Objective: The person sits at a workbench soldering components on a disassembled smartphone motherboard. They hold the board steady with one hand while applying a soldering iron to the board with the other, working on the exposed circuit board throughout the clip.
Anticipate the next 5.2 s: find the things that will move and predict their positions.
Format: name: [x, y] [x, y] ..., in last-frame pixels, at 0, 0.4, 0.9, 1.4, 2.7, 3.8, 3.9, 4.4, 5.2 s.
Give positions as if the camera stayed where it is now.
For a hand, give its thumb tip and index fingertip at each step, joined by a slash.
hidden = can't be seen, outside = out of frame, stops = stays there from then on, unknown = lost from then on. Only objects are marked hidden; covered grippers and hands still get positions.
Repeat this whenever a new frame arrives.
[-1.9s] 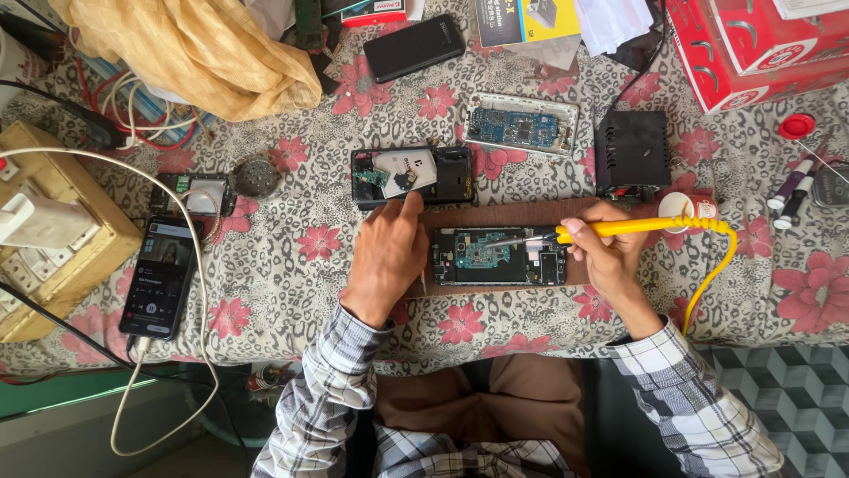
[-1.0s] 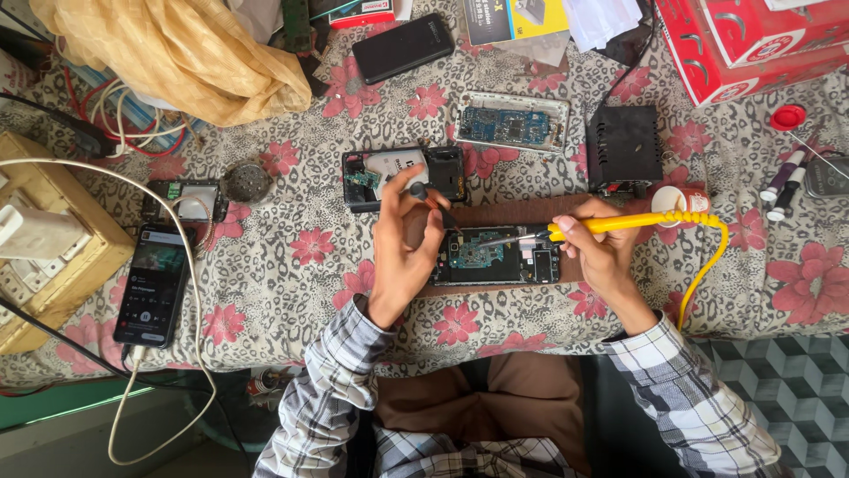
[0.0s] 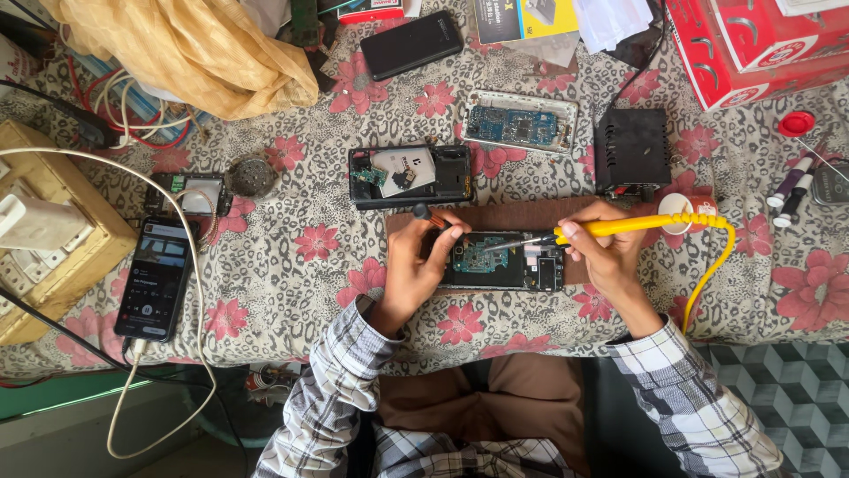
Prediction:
yellow soldering iron: [621, 226] [626, 228] [631, 228] [631, 230] [643, 231] [637, 231] stops
small orange screwdriver: [436, 220] [441, 225] [439, 225] [436, 222] [459, 221] [457, 232] [457, 232] [457, 229] [440, 214]
open black phone chassis: [499, 259] [502, 258] [503, 259] [506, 258] [502, 242] stops
teal phone motherboard: [480, 254] [484, 250] [486, 250] [487, 250] [482, 241] stops
left hand: [457, 228]/[458, 223] [460, 232]/[465, 228] [459, 230]/[469, 229] [451, 222]/[459, 215] [479, 279]/[450, 221] [462, 285]/[459, 224] [462, 285]/[459, 223] [464, 286]/[459, 216] [450, 226]/[457, 215]
right hand: [569, 225]/[569, 227] [575, 223]/[576, 229] [580, 223]/[583, 230] [587, 230]/[584, 235] [603, 221]/[605, 227] [589, 220]/[594, 229] [590, 221]/[594, 229] [598, 218]/[602, 226] [591, 215]/[596, 227]

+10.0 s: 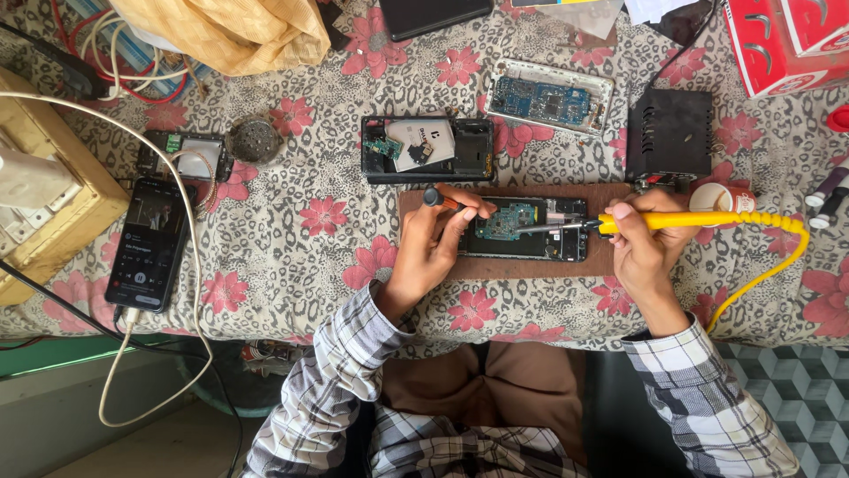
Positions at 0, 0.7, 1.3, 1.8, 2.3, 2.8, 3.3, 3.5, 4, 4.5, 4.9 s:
yellow soldering iron: [665, 220] [660, 219] [654, 220] [650, 220] [646, 223] [640, 229] [645, 234] stops
right hand: [622, 208]/[628, 220] [619, 208]/[623, 219] [609, 211]/[610, 217] [604, 209]/[606, 216] [599, 213]/[600, 212] [593, 217]/[593, 214] [596, 217]/[602, 227] [593, 217]/[598, 227] [596, 218]/[603, 232] stops

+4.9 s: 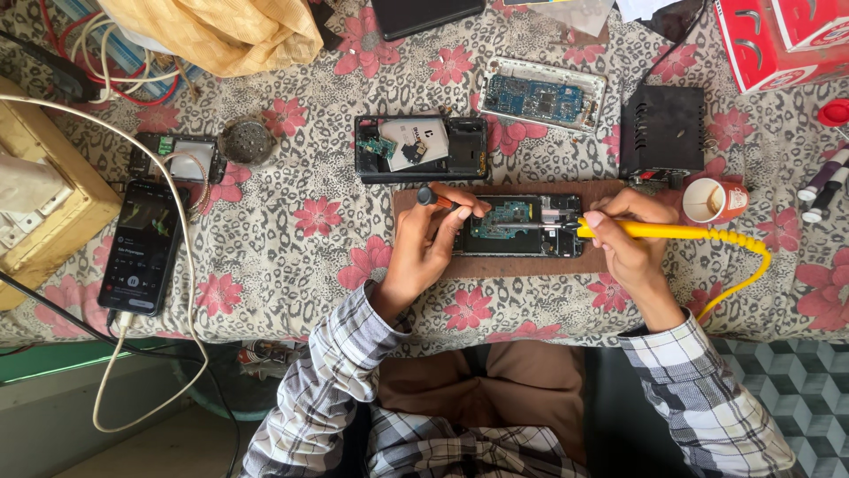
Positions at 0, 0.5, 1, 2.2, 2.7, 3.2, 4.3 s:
yellow soldering iron: [642, 230] [647, 226] [647, 226] [661, 209] stops
small orange screwdriver: [443, 202] [443, 204] [454, 210] [453, 214] [459, 215] [452, 213] [445, 206]
left hand: [462, 210]/[470, 201] [463, 208]/[473, 200] [475, 218]/[478, 209] [471, 214]/[474, 208] [481, 223]/[480, 214] [477, 218]/[478, 212] [467, 209]/[470, 205]
right hand: [595, 215]/[604, 228] [600, 211]/[616, 226] [599, 211]/[613, 225] [616, 200]/[620, 214] stops

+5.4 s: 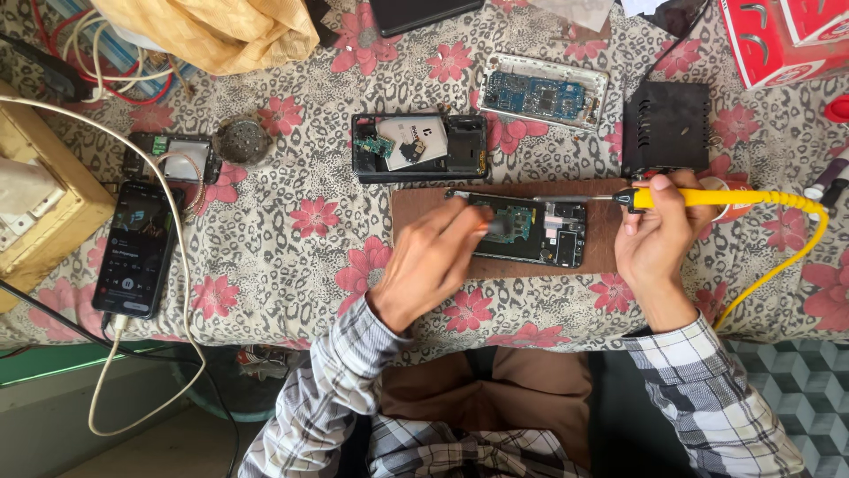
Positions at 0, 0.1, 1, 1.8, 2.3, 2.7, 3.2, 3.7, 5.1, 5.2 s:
yellow soldering iron: [690, 198] [691, 198] [702, 193] [669, 213] [664, 214] [660, 217] stops
small orange screwdriver: [482, 227] [480, 208] [483, 229] [444, 200] [461, 222] [456, 219] stops
teal phone motherboard: [504, 223] [503, 223] [501, 224] [497, 239] stops
left hand: [477, 234]/[477, 224] [474, 224]/[469, 202] [468, 238]/[477, 219] [456, 201]/[464, 199] [485, 225]/[484, 221] [478, 222]/[478, 219] stops
right hand: [663, 181]/[670, 191] [662, 180]/[669, 190] [677, 176]/[673, 189] [628, 202]/[633, 216] [622, 202]/[623, 219] [617, 207]/[622, 219] [609, 209]/[616, 221] stops

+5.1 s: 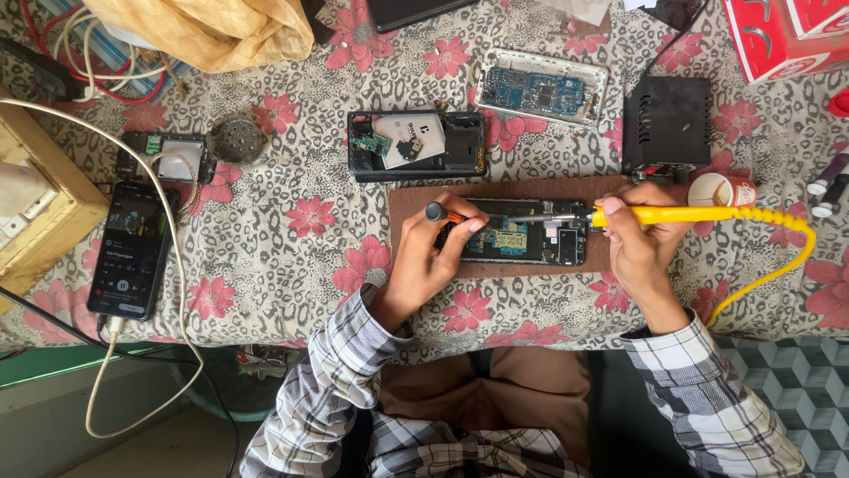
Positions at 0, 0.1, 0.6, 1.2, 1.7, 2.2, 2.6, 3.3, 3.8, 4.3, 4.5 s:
yellow soldering iron: [658, 215] [658, 214] [657, 215] [655, 215] [654, 214] [648, 214] [644, 218] [642, 218] [633, 219] stops
right hand: [613, 202]/[617, 213] [611, 202]/[615, 213] [611, 201]/[614, 214] [609, 203]/[613, 213] [609, 202]/[612, 211] [600, 204]/[598, 208] [596, 208]/[594, 210] [595, 209]/[592, 208] [585, 214]/[581, 209] stops

